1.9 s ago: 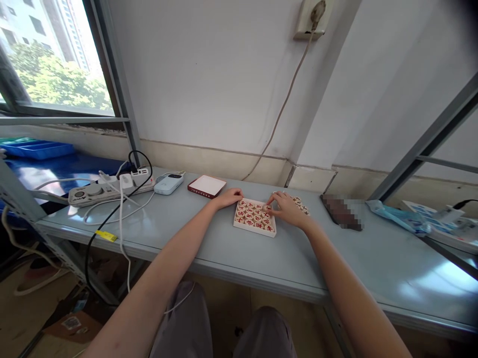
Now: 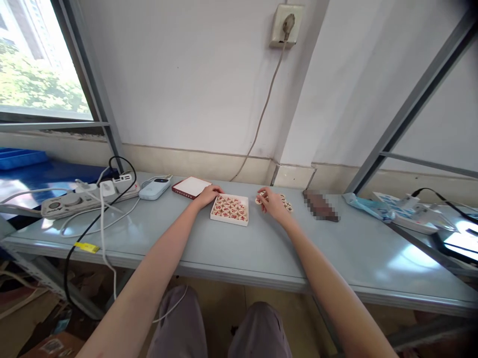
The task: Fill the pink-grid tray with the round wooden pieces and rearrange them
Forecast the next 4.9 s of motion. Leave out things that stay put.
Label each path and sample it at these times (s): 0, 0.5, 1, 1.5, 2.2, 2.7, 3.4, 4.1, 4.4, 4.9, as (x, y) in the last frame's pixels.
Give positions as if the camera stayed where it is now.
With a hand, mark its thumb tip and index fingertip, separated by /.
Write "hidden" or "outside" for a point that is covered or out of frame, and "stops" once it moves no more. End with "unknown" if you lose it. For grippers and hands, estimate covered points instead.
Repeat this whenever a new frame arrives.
right hand: (258, 196)/(256, 196) (256, 206)/(252, 203) (249, 212)/(248, 200) (251, 204)/(252, 191) (241, 204)/(239, 205) (244, 201)/(241, 199) (256, 199)/(253, 201) (238, 209)/(239, 212) (238, 209)/(238, 209) (261, 199)/(259, 200)

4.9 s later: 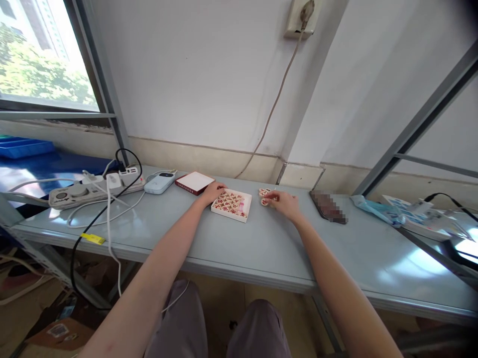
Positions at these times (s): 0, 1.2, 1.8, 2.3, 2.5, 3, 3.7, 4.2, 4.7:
right hand: (267, 197)/(265, 198) (254, 197)/(252, 197) (250, 202)/(249, 202) (264, 201)/(265, 201) (265, 202)/(269, 204) (246, 204)/(239, 202) (249, 188)/(249, 189) (252, 191)/(250, 192) (255, 188)/(253, 188)

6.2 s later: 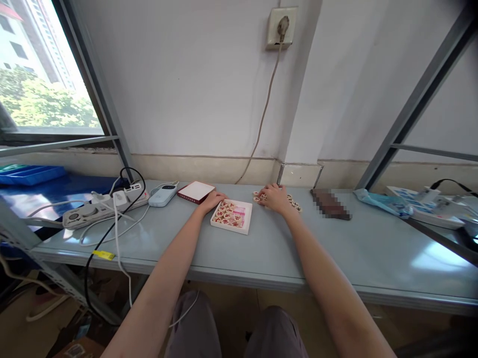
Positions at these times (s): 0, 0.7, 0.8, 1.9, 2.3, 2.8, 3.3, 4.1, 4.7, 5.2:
white shallow square tray: (232, 216) (231, 217) (232, 218) (232, 217) (233, 218) (231, 218) (232, 217) (232, 218) (227, 225) (229, 222)
right hand: (259, 199)/(260, 196) (241, 214)/(234, 211) (241, 219)/(232, 217) (260, 203)/(255, 201) (257, 201)/(251, 199) (239, 228)/(230, 228) (258, 208)/(256, 206) (248, 204)/(244, 202) (232, 215)/(232, 209) (251, 200)/(253, 197)

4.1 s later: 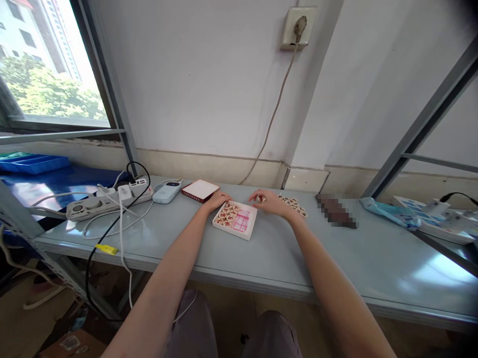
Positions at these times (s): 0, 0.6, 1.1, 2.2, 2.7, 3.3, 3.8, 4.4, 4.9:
round wooden chess piece: hidden hidden hidden hidden (243, 202) (255, 198) hidden hidden hidden
right hand: (254, 206)/(250, 204) (237, 217)/(237, 211) (256, 202)/(258, 200) (242, 210)/(239, 207) (243, 206)/(244, 203) (257, 201)/(254, 200) (232, 224)/(227, 218) (255, 205)/(254, 203) (245, 219)/(237, 216)

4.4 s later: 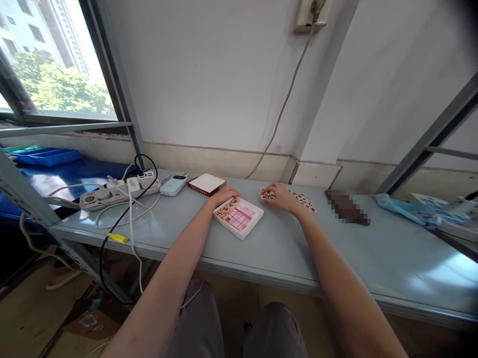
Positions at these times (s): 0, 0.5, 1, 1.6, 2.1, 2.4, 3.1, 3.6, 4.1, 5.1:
right hand: (263, 198)/(261, 196) (252, 213)/(243, 209) (233, 224)/(227, 218) (270, 207)/(267, 204) (259, 202)/(255, 203) (242, 207)/(237, 205) (260, 196)/(255, 193) (252, 197)/(250, 191) (244, 197)/(243, 190) (254, 192)/(255, 190)

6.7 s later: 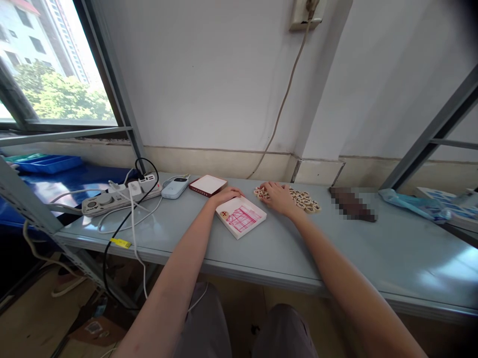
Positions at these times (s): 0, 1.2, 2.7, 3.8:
left hand: (240, 198)/(243, 200) (240, 197)/(244, 200) (241, 196)/(243, 199) (227, 193)/(227, 193)
right hand: (263, 195)/(262, 190) (231, 223)/(228, 218) (244, 221)/(236, 212) unknown

